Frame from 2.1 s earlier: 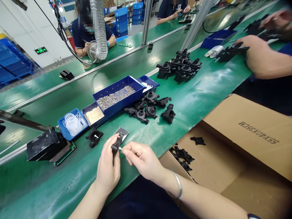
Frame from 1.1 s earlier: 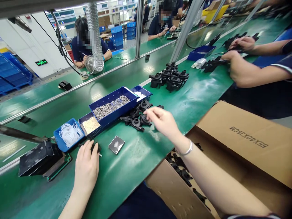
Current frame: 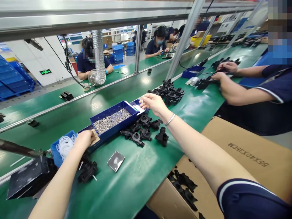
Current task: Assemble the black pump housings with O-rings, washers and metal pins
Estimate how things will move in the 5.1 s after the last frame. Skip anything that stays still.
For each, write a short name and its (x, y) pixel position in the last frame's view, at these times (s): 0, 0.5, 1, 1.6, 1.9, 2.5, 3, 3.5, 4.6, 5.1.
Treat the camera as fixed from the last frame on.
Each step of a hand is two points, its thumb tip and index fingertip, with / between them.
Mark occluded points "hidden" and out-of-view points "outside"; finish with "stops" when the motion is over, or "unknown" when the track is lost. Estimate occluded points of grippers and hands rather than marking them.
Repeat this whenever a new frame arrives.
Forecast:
black pump housing: (126, 133) (126, 133) (126, 133) (126, 133) (126, 133) (126, 133) (126, 133) (126, 133) (115, 172) (114, 175)
white plastic pin: (141, 102) (140, 116) (123, 171) (120, 184) (121, 185) (121, 189) (128, 181) hidden (127, 173) (120, 175)
small beige washer: hidden hidden (108, 178) (116, 187) (116, 188) (121, 192) hidden hidden hidden hidden
left hand: (94, 138)/(93, 141) (96, 133)/(93, 133) (109, 179)/(108, 175) (117, 189)/(117, 188) (115, 191)/(116, 190) (118, 198)/(123, 196) (125, 186)/(128, 177) (131, 184)/(138, 178) (105, 165)/(115, 160) (105, 172)/(112, 161)
right hand: (139, 96)/(142, 99) (147, 118)/(145, 118) (129, 176)/(129, 174) (128, 189)/(126, 194) (127, 192)/(126, 198) (128, 197)/(126, 201) (134, 185)/(134, 190) (132, 180)/(134, 186) (130, 178)/(127, 179) (124, 180)/(121, 182)

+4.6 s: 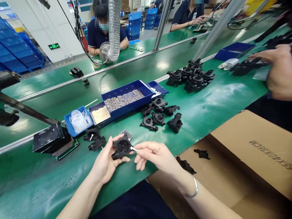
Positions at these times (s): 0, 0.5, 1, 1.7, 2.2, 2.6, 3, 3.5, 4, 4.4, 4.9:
black pump housing: (122, 146) (121, 148) (120, 146) (117, 143) (118, 142) (115, 137) (119, 129) (102, 134) stops
white plastic pin: (133, 148) (126, 149) (125, 149) (124, 147) (122, 146) (122, 139) (114, 137) (102, 135) stops
white plastic pin: hidden hidden hidden hidden hidden hidden hidden hidden hidden (154, 85) (133, 147)
small beige washer: hidden hidden hidden hidden hidden hidden hidden hidden hidden (99, 105) (125, 146)
right hand: (138, 151)/(134, 152) (131, 152)/(128, 154) (130, 154)/(127, 155) (125, 148)/(124, 154) (128, 149)/(127, 154) (129, 141)/(129, 139) (148, 132)/(147, 135) (152, 85)/(151, 88) (139, 90)/(141, 91) (153, 76)/(153, 79) (137, 150)/(134, 149)

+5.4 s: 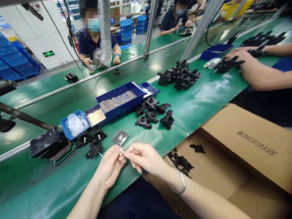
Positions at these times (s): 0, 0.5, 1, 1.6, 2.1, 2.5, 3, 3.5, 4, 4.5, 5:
black pump housing: (143, 122) (143, 122) (143, 122) (133, 145) (121, 147) (120, 145) (117, 145) (118, 146) (121, 145) (122, 139) (117, 139)
white plastic pin: (122, 151) (124, 151) (124, 148) (137, 142) (139, 134) (138, 139) (126, 151) (124, 148) (124, 148) (124, 146) (120, 141)
left hand: (120, 145)/(122, 151) (122, 146)/(123, 152) (123, 148)/(125, 148) (138, 148)/(136, 126) (128, 152)/(115, 132) (127, 148)/(116, 132) (111, 138)/(121, 135) (112, 139)/(121, 134) (118, 139)/(124, 135) (120, 138)/(123, 133) (115, 135)/(118, 131)
right hand: (123, 154)/(127, 159) (126, 151)/(129, 161) (130, 144)/(130, 152) (141, 143)/(139, 150) (140, 137)/(141, 142) (140, 141)/(140, 145) (129, 153)/(128, 158) (127, 150)/(126, 154) (130, 152)/(127, 153) (129, 150)/(128, 152) (124, 146)/(122, 141)

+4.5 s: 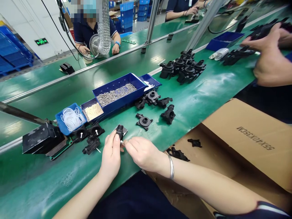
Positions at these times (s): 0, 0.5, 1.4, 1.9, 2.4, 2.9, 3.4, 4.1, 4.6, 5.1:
black pump housing: (120, 134) (115, 134) (117, 130) (109, 141) (100, 134) stops
white plastic pin: (122, 142) (118, 137) hidden hidden (102, 141) stops
white plastic pin: hidden hidden hidden hidden hidden (145, 74) (151, 102) (134, 139) (127, 146) (126, 145)
small beige washer: hidden hidden hidden hidden hidden hidden hidden (119, 140) (123, 145) (124, 144)
left hand: (118, 135)/(121, 129) (112, 131)/(116, 127) (118, 134)/(118, 123) (107, 147)/(110, 140) (97, 138)/(97, 131) (96, 113)/(95, 116) (95, 110)/(95, 112) (118, 139)/(120, 140) (122, 143)/(123, 148) (125, 143)/(125, 146)
right hand: (127, 147)/(126, 149) (122, 142)/(120, 137) (143, 130)/(139, 131) (155, 85)/(152, 88) (141, 88)/(143, 88) (148, 72)/(147, 75) (153, 98)/(153, 99) (135, 137)/(135, 137) (129, 145)/(130, 148) (130, 148)/(130, 154)

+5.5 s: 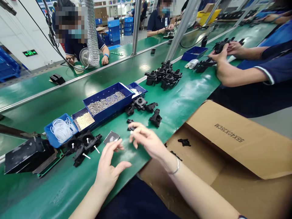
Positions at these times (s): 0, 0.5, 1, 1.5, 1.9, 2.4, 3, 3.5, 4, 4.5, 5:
black pump housing: (131, 125) (136, 130) (116, 146) (108, 149) (109, 149) (111, 146) (89, 167) (83, 163) stops
white plastic pin: (131, 133) (144, 126) (136, 129) (113, 149) (111, 151) (113, 152) (99, 174) (90, 161) stops
white plastic pin: hidden hidden hidden hidden hidden hidden hidden hidden hidden (132, 88) (124, 129)
left hand: (130, 162)/(122, 141) (128, 143)/(126, 128) (113, 138)/(112, 127) (102, 141)/(111, 135) (101, 142)/(111, 135) (109, 147)/(114, 137) (96, 165)/(95, 156) (77, 147)/(69, 134) (90, 123)/(90, 125) (89, 121)/(89, 122) (87, 137)/(89, 136)
right hand: (133, 135)/(132, 140) (145, 128)/(141, 128) (137, 133)/(136, 138) (116, 152)/(115, 155) (115, 154)/(115, 156) (118, 155)/(118, 160) (133, 123)/(132, 127) (128, 92)/(130, 92) (124, 92)/(129, 94) (132, 84)/(137, 85) (125, 133)/(122, 132)

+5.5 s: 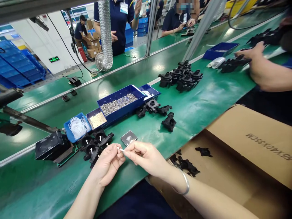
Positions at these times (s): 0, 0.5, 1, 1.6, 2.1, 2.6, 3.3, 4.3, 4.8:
black pump housing: (169, 122) (169, 122) (166, 124) (124, 146) (122, 149) (121, 149) (124, 142) (120, 151) (113, 148)
white plastic pin: (121, 150) (124, 151) (160, 113) (143, 127) (127, 152) (124, 152) (127, 147) hidden hidden
left hand: (118, 146)/(120, 149) (122, 148)/(122, 148) (132, 156)/(131, 142) (118, 142)/(127, 138) (116, 143)/(124, 139) (114, 147)/(119, 140) (123, 146)/(125, 135) (127, 156)/(123, 149) (116, 155)/(115, 138)
right hand: (125, 153)/(125, 157) (126, 152)/(128, 158) (160, 117)/(160, 118) (142, 133)/(140, 137) (129, 155)/(129, 159) (127, 154)/(132, 164) (129, 151)/(127, 153) (145, 133)/(143, 137) (145, 88)/(144, 89)

